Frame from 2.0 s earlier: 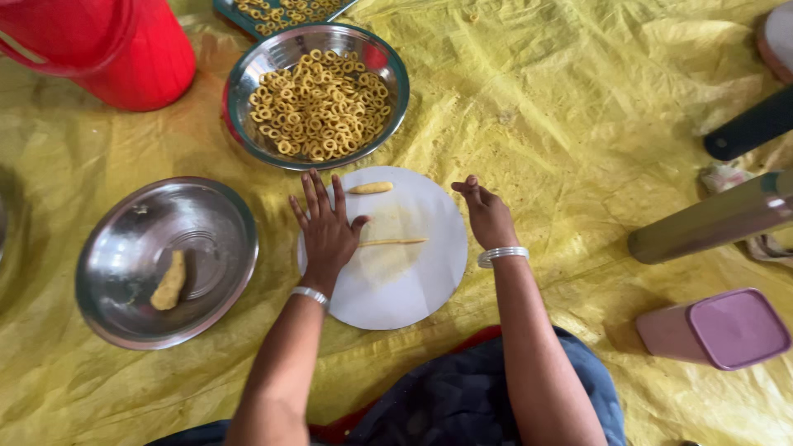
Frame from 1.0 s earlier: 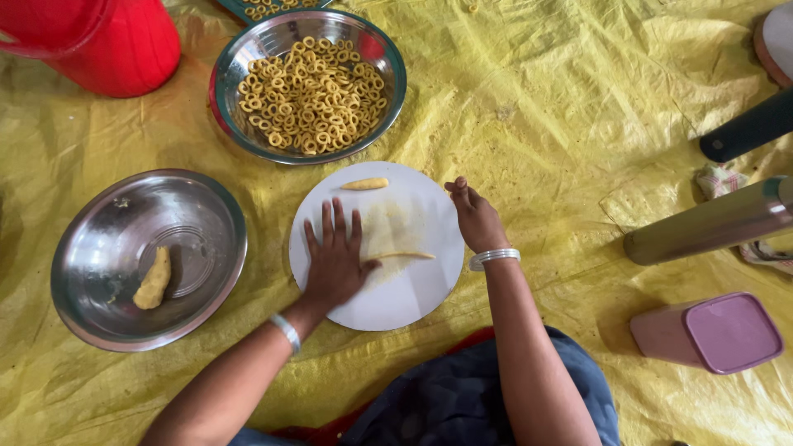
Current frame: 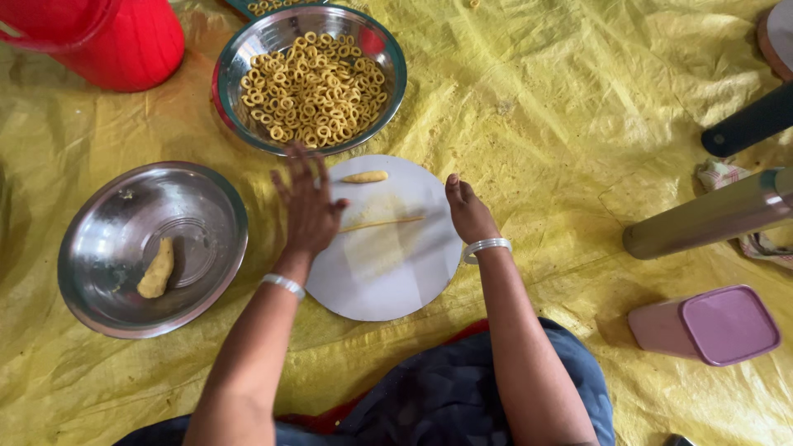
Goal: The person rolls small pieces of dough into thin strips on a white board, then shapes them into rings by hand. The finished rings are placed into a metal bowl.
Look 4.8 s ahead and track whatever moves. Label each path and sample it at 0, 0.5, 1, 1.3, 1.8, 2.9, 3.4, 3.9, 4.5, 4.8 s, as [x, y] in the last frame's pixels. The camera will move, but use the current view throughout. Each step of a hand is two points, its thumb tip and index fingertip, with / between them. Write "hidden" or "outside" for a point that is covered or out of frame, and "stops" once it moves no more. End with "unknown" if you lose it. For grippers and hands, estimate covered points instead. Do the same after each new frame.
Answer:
long thin dough strip: [372, 224] [371, 217] [374, 224] [398, 221] [372, 239] stops
left hand: [355, 195]/[319, 147] [378, 240]/[352, 203] [380, 256]/[351, 210] [427, 196]/[412, 138] [282, 229]/[296, 226] [27, 263]/[90, 249] outside outside outside/[68, 442] [205, 337]/[229, 301]
right hand: [451, 174]/[460, 181] [452, 175]/[456, 185] [452, 172]/[455, 179] [459, 169]/[460, 178] [459, 175]/[457, 171] [505, 195]/[494, 182] outside unknown

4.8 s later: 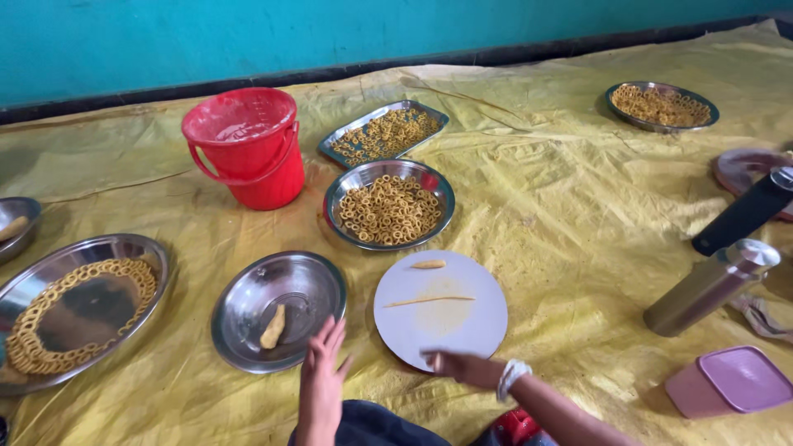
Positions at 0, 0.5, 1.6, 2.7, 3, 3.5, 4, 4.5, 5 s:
long thin dough strip: [429, 300] [414, 279] [425, 291] [427, 296] [417, 291] [421, 280] [423, 291] [422, 288] [416, 291]
left hand: [315, 345]/[327, 326] [386, 262]/[389, 269] [381, 262]/[381, 267] [376, 288]/[372, 290] [370, 293]/[357, 296] [372, 298]/[360, 304] [376, 304]/[361, 305] [375, 298]/[373, 279] [363, 290]/[366, 288]
right hand: [439, 360]/[422, 345] [429, 287]/[435, 259] [421, 306]/[438, 277] [438, 325]/[451, 283] [430, 319]/[451, 279] [430, 295]/[453, 262] [441, 330]/[459, 290] [441, 326]/[459, 287] [419, 313]/[441, 274]

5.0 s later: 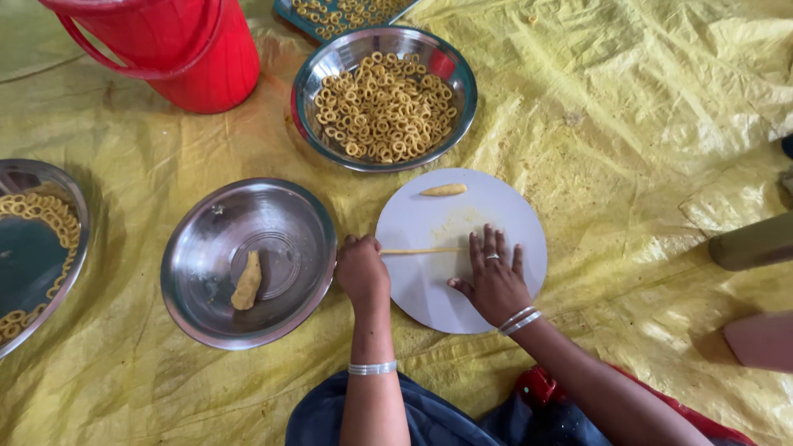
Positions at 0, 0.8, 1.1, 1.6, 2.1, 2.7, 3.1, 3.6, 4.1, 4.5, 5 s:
long thin dough strip: [440, 250] [449, 239] [442, 262] [444, 258] [442, 261] [441, 267] [435, 246] [441, 270] [460, 251] [453, 234] [445, 236]
left hand: [373, 250]/[376, 247] [368, 246]/[365, 238] [372, 246]/[366, 242] [374, 247]/[366, 243] [375, 250]/[364, 244] [378, 249]/[364, 247] [381, 248]/[365, 248] [387, 272]/[376, 282] [414, 256]/[411, 252] [463, 261]/[474, 269] [457, 251]/[462, 247]
right hand: [446, 280]/[474, 231] [388, 274]/[411, 222] [388, 318]/[413, 261] [393, 312]/[419, 252] [406, 297]/[428, 245] [414, 300]/[438, 247] [420, 245]/[449, 200] [487, 269]/[486, 261] [509, 280]/[509, 282] [482, 272]/[486, 269] [474, 265]/[478, 259]

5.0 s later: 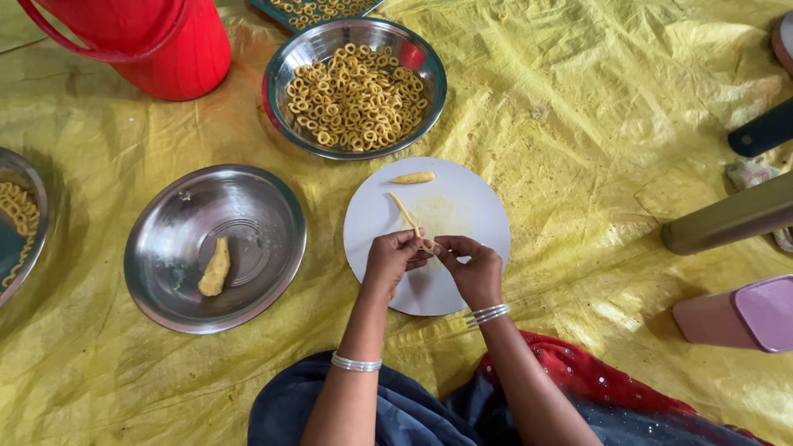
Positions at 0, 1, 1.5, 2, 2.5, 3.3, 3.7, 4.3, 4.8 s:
long thin dough strip: [410, 221] [410, 222] [412, 228] [418, 236] [413, 228] [414, 249] [414, 249] [417, 245] [415, 234]
small dough ring: hidden [427, 262] [428, 267] [421, 263] [419, 267] [421, 237] hidden hidden hidden
left hand: [422, 236]/[427, 232] [424, 253]/[426, 264] [425, 257]/[426, 268] [423, 261]/[421, 264] [418, 261]/[416, 266] [379, 231]/[378, 215] [378, 232]/[383, 229] [423, 256]/[422, 274] [420, 239]/[422, 237]
right hand: [437, 248]/[441, 243] [439, 254]/[428, 243] [436, 260]/[428, 250] [454, 248]/[442, 236] [433, 260]/[427, 248] [428, 228]/[428, 223] [430, 113]/[426, 97] [445, 275]/[450, 265] [436, 261]/[442, 253]

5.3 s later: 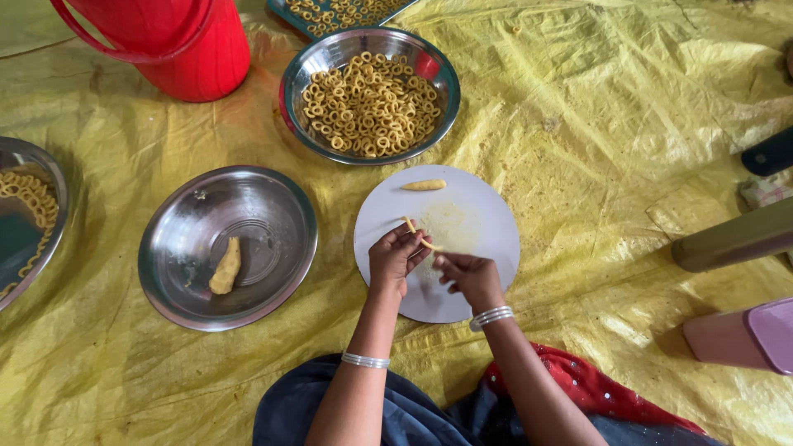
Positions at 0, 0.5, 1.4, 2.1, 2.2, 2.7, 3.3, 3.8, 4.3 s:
long thin dough strip: [423, 240] [430, 242] [431, 246] [441, 249] [436, 262] stops
left hand: [417, 235]/[416, 225] [431, 247]/[435, 245] [431, 262]/[409, 230] [432, 266]/[423, 239] [435, 266]/[425, 240] [433, 255]/[432, 235] [406, 236]/[408, 226] stops
right hand: [441, 259]/[440, 259] [442, 257]/[444, 251] [447, 260]/[439, 249] [460, 256]/[453, 246] [468, 256]/[458, 241] [455, 250]/[440, 253] [462, 247]/[461, 244] [488, 333]/[501, 327] [478, 335]/[485, 329]

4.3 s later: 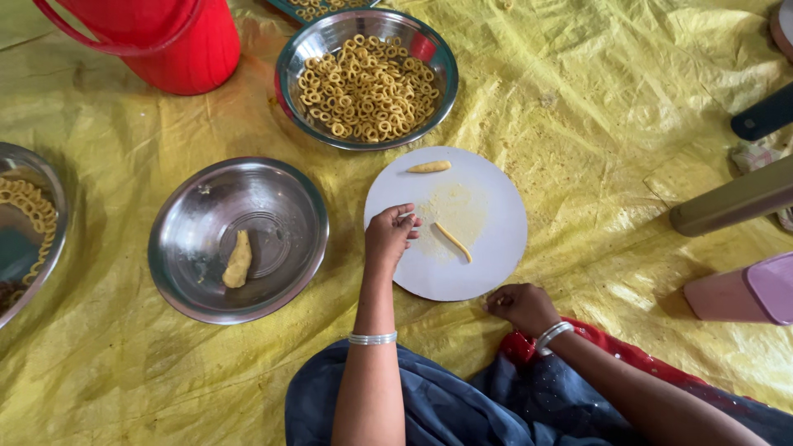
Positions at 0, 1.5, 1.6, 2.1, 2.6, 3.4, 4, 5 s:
long thin dough strip: [454, 240] hidden hidden hidden hidden hidden [437, 237] hidden
left hand: [412, 217]/[412, 207] [374, 211]/[374, 197] [365, 224]/[357, 211] [373, 247]/[377, 250] [376, 246]/[378, 247] stops
right hand: [486, 308]/[492, 303] [397, 259]/[411, 213] [408, 256]/[421, 210] [421, 270]/[426, 225] [441, 258]/[447, 212] [429, 262]/[442, 214] [409, 289]/[416, 243] [407, 260]/[429, 208]

